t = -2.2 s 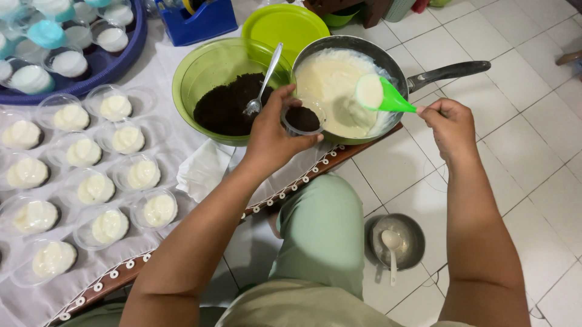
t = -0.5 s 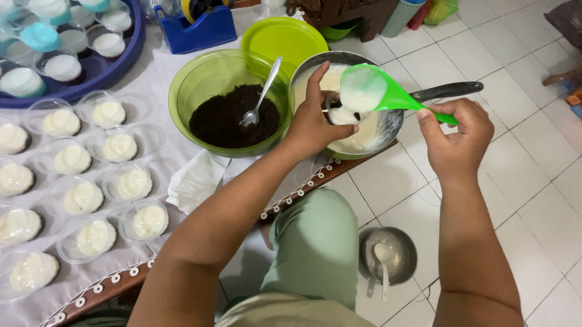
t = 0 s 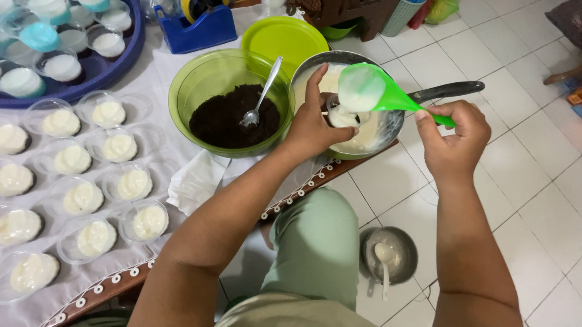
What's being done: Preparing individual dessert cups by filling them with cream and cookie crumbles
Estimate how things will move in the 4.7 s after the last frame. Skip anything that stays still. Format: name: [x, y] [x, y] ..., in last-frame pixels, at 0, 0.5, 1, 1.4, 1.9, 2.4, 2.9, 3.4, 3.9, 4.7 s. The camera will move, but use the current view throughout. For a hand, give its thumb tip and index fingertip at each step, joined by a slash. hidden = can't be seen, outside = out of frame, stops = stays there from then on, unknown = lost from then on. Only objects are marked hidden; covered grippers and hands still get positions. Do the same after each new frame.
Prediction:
green plastic ladle: [386, 94] [387, 92] [388, 92] [384, 92] [362, 126] [338, 133] stops
metal spoon: [261, 96] [261, 96] [261, 96] [261, 96] [261, 96] [248, 112] [252, 100] [217, 85] [212, 90] [212, 81]
clear plastic dessert cup: [344, 113] [341, 115] [341, 116] [340, 117] [247, 131] [172, 146] [164, 146] [194, 109] [190, 106] [194, 111]
left hand: [350, 135]/[326, 67] [352, 127]/[318, 74] [344, 141]/[333, 73] [349, 137]/[317, 75] [260, 153]/[236, 102] [192, 167]/[154, 119] [187, 164]/[152, 124] [216, 127]/[179, 85] [211, 124]/[175, 83] [213, 128]/[180, 86]
right hand: [420, 115]/[430, 114] [424, 115]/[430, 118] [425, 117]/[430, 120] [420, 117]/[424, 124] [387, 131]/[395, 130] [256, 98]/[258, 94] [264, 92]/[268, 91] [248, 83]/[241, 80] [242, 90]/[237, 88] [243, 88]/[241, 84]

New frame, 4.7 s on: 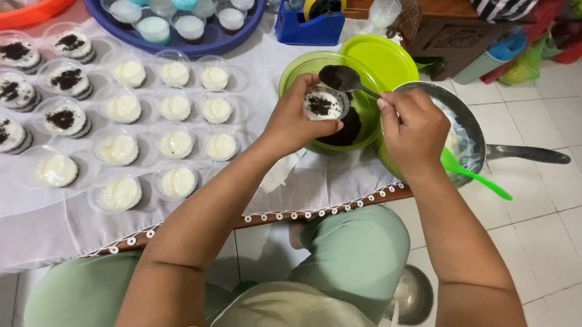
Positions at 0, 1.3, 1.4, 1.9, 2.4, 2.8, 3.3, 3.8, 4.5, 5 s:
metal spoon: [358, 85] [362, 114] [356, 120] [338, 129] [336, 136] [330, 135] [330, 135] [336, 133] [353, 98] [348, 118]
clear plastic dessert cup: [324, 104] [312, 108] [309, 111] [175, 137] outside outside outside outside outside outside
clear plastic dessert cup: [55, 169] [55, 169] [55, 169] [55, 169] [55, 169] [55, 169] [55, 169] [55, 169] [63, 141] [86, 147]
left hand: [336, 125]/[319, 79] [323, 136]/[311, 79] [320, 137]/[307, 83] [199, 159]/[175, 107] [18, 177]/outside outside [18, 193]/outside [78, 179]/[32, 147] [83, 162]/[35, 118] [109, 171]/[64, 123]
right hand: [381, 99]/[380, 96] [386, 124]/[380, 122] [373, 126]/[369, 125] [346, 117]/[352, 112] [342, 114]/[345, 108] [344, 116]/[346, 108] [345, 121]/[348, 111] [355, 122]/[360, 112] [366, 96]/[367, 100] [365, 123]/[360, 123]

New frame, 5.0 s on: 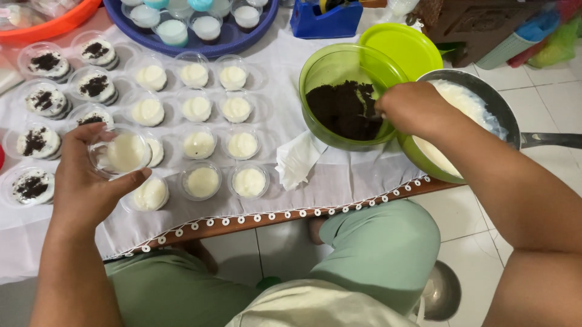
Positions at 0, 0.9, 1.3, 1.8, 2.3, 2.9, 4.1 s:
metal spoon: [371, 111] [385, 109] [407, 89] [412, 74] [399, 116] [397, 114] [394, 112]
clear plastic dessert cup: [122, 152] [275, 123] [352, 97] [352, 97] [362, 113] [355, 109] [350, 107]
left hand: [143, 174]/[101, 130] [294, 147]/[280, 99] [367, 120]/[354, 76] [367, 95]/[348, 80] [359, 140]/[365, 90] [373, 133]/[348, 87] [371, 125]/[334, 89]
right hand: [388, 115]/[383, 115] [403, 114]/[401, 109] [426, 98]/[422, 91] [430, 87]/[428, 83] [419, 116]/[419, 112] [414, 119]/[413, 118] [409, 121]/[408, 120]

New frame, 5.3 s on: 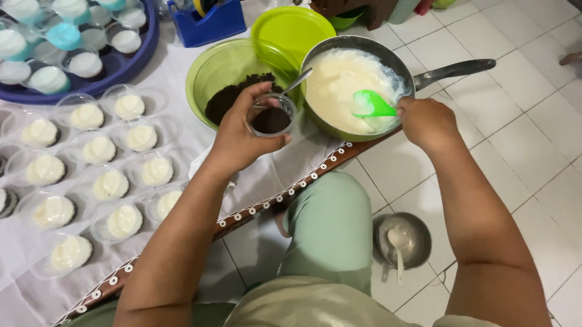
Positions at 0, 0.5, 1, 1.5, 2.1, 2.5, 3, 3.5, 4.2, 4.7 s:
green plastic ladle: [377, 106] [369, 52] [385, 75] [373, 103] [378, 113] [402, 92] [408, 84] [400, 90] stops
clear plastic dessert cup: [271, 116] [288, 126] [288, 132] [288, 135] [307, 128] [340, 116] [367, 99] [363, 103] [362, 108] [364, 110]
left hand: [290, 142]/[271, 87] [301, 150]/[287, 100] [300, 157]/[289, 106] [300, 162]/[289, 108] [322, 159]/[306, 101] [355, 140]/[332, 89] [378, 125]/[363, 78] [376, 123]/[354, 84] [373, 129]/[355, 84] [372, 136]/[357, 84]
right hand: [403, 111]/[401, 113] [390, 47]/[394, 45] [410, 51]/[418, 57] [399, 80]/[396, 76] [416, 120]/[416, 120] [434, 112]/[437, 113] [447, 102]/[453, 105] [433, 108]/[443, 107] [437, 110]/[446, 110] [435, 111]/[447, 112]

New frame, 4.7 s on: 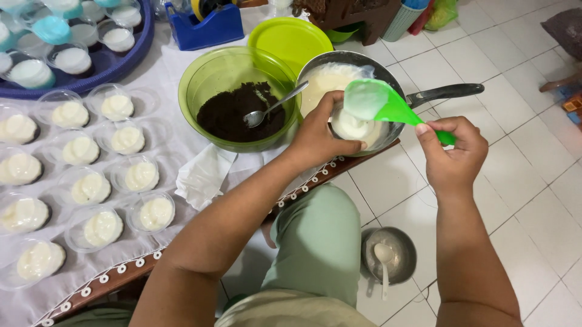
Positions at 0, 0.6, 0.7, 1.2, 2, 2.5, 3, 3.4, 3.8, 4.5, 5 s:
green plastic ladle: [388, 105] [390, 99] [375, 115] [352, 155] stops
metal spoon: [275, 105] [275, 105] [275, 105] [271, 104] [252, 90] [219, 97] [211, 98] [213, 96] [224, 98] [234, 119] [233, 118]
clear plastic dessert cup: [353, 124] [337, 130] [325, 132] [221, 136] [176, 131] [204, 113] [202, 117] [198, 114] [196, 116] outside outside
left hand: [359, 150]/[347, 98] [347, 157]/[328, 109] [334, 158]/[320, 106] [248, 157]/[209, 111] [203, 144]/[164, 108] [229, 127]/[195, 88] [228, 139]/[191, 94] [223, 133]/[187, 91] [222, 133]/[188, 94] [11, 223]/outside outside
right hand: [420, 129]/[431, 130] [426, 120]/[429, 124] [410, 126]/[413, 130] [300, 100]/[298, 96] [288, 85]/[287, 83] [271, 91]/[265, 89] [270, 90]/[263, 88] [276, 93]/[266, 89] [279, 102]/[275, 98] [270, 110]/[268, 107] [271, 109]/[268, 108]

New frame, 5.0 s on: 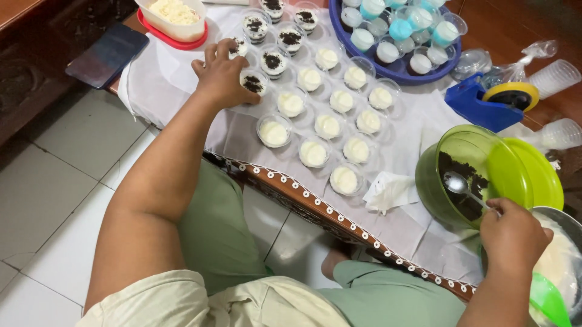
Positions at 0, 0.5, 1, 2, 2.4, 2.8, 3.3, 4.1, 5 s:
metal spoon: [470, 193] [473, 198] [477, 201] [478, 200] [490, 203] [527, 199] [528, 198] [554, 205] [507, 211]
clear plastic dessert cup: [326, 58] [326, 58] [328, 61] [375, 144] [427, 162] [480, 180] [486, 183] [482, 180] [478, 193]
left hand: [256, 100]/[244, 66] [283, 74]/[270, 38] [331, 63]/[320, 50] [379, 169]/[385, 120] [429, 189]/[437, 141] [477, 204]/[497, 161] [486, 209]/[500, 163] [485, 199]/[490, 166] [457, 216]/[499, 167]
right hand: [493, 214]/[488, 209] [494, 218]/[494, 212] [497, 223]/[501, 215] [494, 219]/[493, 216] [513, 228]/[511, 222] [562, 231]/[565, 223] [556, 225]/[555, 224] [580, 239]/outside [543, 242]/[546, 235]

